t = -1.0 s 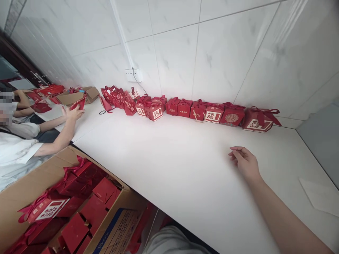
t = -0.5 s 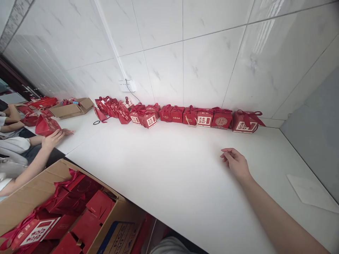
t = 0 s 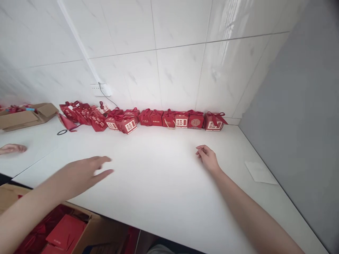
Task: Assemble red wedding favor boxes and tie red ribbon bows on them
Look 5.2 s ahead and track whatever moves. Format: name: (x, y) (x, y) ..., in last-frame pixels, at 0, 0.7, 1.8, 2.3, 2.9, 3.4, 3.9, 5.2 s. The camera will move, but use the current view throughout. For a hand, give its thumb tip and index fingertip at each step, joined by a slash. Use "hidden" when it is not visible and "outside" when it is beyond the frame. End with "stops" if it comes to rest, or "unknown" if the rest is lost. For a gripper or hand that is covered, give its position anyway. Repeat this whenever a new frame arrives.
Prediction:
red favor box with ribbon bow: (215, 121) (211, 118) (188, 158) (189, 165) (189, 169) (194, 177) stops
left hand: (111, 169)/(110, 162) (178, 148)/(179, 143) (180, 149)/(181, 144) (182, 156)/(183, 150) (179, 154)/(183, 154) (184, 174)/(186, 177) (188, 168)/(194, 175) (191, 175)/(192, 181)
right hand: (199, 150)/(197, 150) (211, 120)/(219, 114) (182, 174)/(185, 157) (200, 150)/(199, 145) (205, 167)/(204, 176) (204, 163)/(208, 174) (199, 188)/(188, 190) (205, 177)/(211, 184)

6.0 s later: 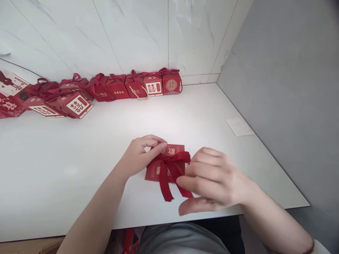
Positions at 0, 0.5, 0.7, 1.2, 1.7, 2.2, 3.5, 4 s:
red favor box with ribbon bow: (167, 164) (163, 150) (162, 150) (162, 152) (162, 153) (164, 155) (169, 167) (168, 165)
left hand: (167, 145)/(164, 157) (159, 134)/(154, 145) (164, 140)/(152, 147) (166, 147)/(153, 149) (168, 148)/(155, 149) (164, 140)/(153, 148) (166, 164)/(163, 158) (159, 152)/(161, 151)
right hand: (181, 212)/(180, 185) (169, 168)/(163, 173) (174, 164)/(167, 165) (169, 173)/(163, 180) (170, 178)/(163, 186) (198, 201)/(176, 177) (178, 146)/(180, 161) (162, 203)/(167, 205)

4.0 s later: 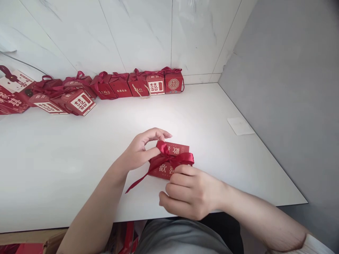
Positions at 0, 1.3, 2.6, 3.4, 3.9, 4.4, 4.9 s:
red favor box with ribbon bow: (170, 160) (171, 149) (172, 151) (171, 156) (174, 161) (174, 160) (174, 156)
left hand: (161, 147)/(163, 146) (166, 148)/(169, 149) (167, 151)/(168, 151) (170, 152)/(168, 151) (172, 158)/(171, 161) (168, 153)/(166, 155) (163, 155)/(167, 152)
right hand: (164, 196)/(169, 198) (162, 175)/(159, 178) (159, 187)/(155, 191) (178, 147)/(179, 151) (180, 140)/(186, 152) (186, 142)/(184, 140) (153, 196)/(151, 184)

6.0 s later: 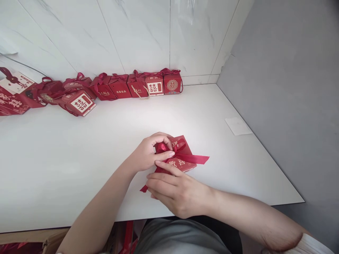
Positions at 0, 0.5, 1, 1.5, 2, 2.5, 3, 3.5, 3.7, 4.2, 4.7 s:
red favor box with ribbon bow: (176, 154) (172, 155) (176, 158) (175, 158) (174, 158) (175, 153) (175, 156) (175, 161) stops
left hand: (174, 153)/(171, 152) (172, 155)/(172, 154) (172, 155)/(172, 154) (172, 154)/(168, 151) (170, 152)/(162, 159) (176, 154)/(171, 156) (176, 156)/(162, 159) (175, 161)/(175, 159) (174, 161)/(175, 158) (174, 163)/(168, 161) (177, 160)/(173, 158)
right hand: (153, 194)/(151, 193) (182, 190)/(170, 176) (179, 147)/(182, 151) (179, 150)/(180, 153) (178, 144)/(181, 154) (160, 181)/(152, 180) (155, 192)/(155, 192) (184, 158)/(177, 152) (180, 144)/(183, 153) (180, 148)/(188, 156) (181, 143)/(184, 145)

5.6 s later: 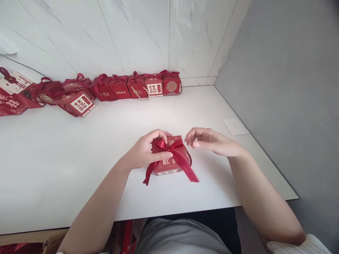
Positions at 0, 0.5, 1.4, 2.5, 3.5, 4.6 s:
red favor box with ribbon bow: (171, 155) (169, 156) (171, 153) (172, 160) (166, 154) (169, 164)
left hand: (172, 154)/(166, 147) (167, 149)/(157, 156) (163, 148)/(163, 156) (172, 150)/(170, 157) (167, 154)/(149, 151) (166, 155)/(159, 158)
right hand: (191, 146)/(188, 146) (179, 146)/(176, 150) (182, 143)/(184, 155) (180, 135)/(176, 147) (159, 202)/(152, 200) (180, 152)/(184, 162)

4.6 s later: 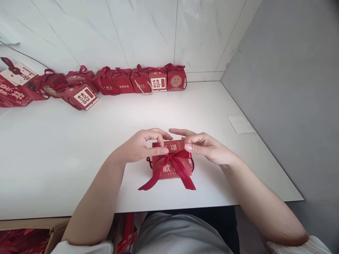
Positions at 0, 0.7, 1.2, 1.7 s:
left hand: (169, 150)/(161, 153) (166, 153)/(166, 160) (164, 153)/(151, 163) (166, 140)/(153, 154)

